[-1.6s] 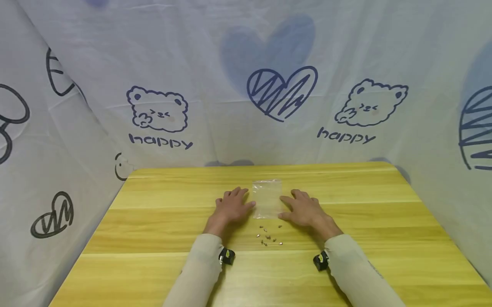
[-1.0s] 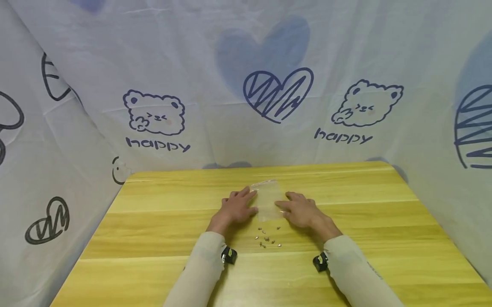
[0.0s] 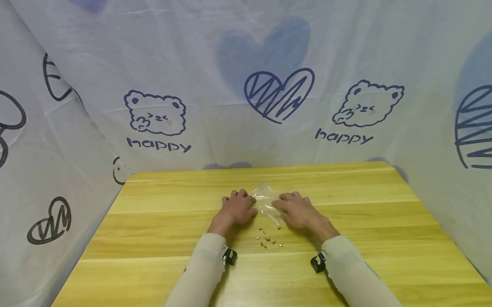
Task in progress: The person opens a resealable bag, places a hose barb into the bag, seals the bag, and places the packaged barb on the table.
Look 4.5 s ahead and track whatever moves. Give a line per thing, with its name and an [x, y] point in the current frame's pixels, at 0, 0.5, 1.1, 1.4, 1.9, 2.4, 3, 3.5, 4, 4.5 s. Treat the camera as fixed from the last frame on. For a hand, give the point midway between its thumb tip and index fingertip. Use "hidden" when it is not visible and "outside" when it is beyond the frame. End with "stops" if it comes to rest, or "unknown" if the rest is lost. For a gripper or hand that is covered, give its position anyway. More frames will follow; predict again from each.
left hand: [255, 201] [252, 204] [249, 199] [250, 200] [254, 196] [260, 194] [266, 197] [264, 201] [256, 199] [258, 198]

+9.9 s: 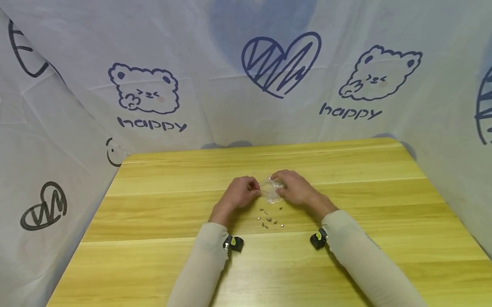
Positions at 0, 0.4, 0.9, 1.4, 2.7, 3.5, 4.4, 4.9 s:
small metal hose barb: [262, 210] [262, 210] [262, 210] [262, 210] [261, 209] [256, 202] [262, 184] [266, 185]
left hand: [258, 189] [259, 189] [259, 188] [256, 184] [259, 207] [254, 198] [259, 182] [263, 183]

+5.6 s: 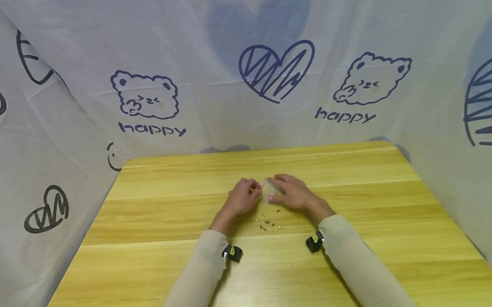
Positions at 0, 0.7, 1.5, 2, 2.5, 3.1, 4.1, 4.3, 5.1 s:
small metal hose barb: [264, 215] [264, 215] [264, 214] [263, 214] [262, 195] [262, 186] hidden hidden hidden
left hand: [259, 188] [259, 204] [262, 212] [261, 212] [260, 195] [261, 185] [260, 187] [259, 189] [257, 208]

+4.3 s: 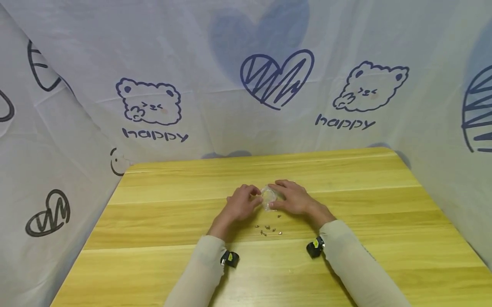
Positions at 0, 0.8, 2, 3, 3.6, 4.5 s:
small metal hose barb: [258, 227] hidden [257, 226] [261, 197] [264, 195] hidden
left hand: [259, 194] [258, 213] [256, 221] [260, 195] stops

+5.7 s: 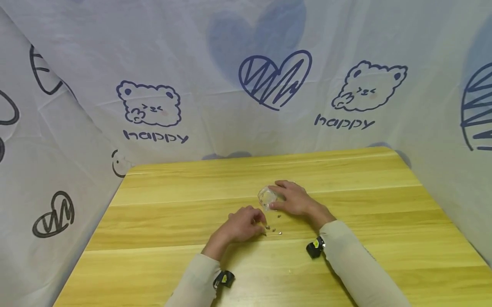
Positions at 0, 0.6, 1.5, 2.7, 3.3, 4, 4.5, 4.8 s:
small metal hose barb: [261, 233] [262, 232] [260, 212] [263, 196] hidden hidden hidden hidden
left hand: [262, 224] [259, 231] [259, 209] [261, 194] [259, 194] [261, 211] [264, 223] [265, 225]

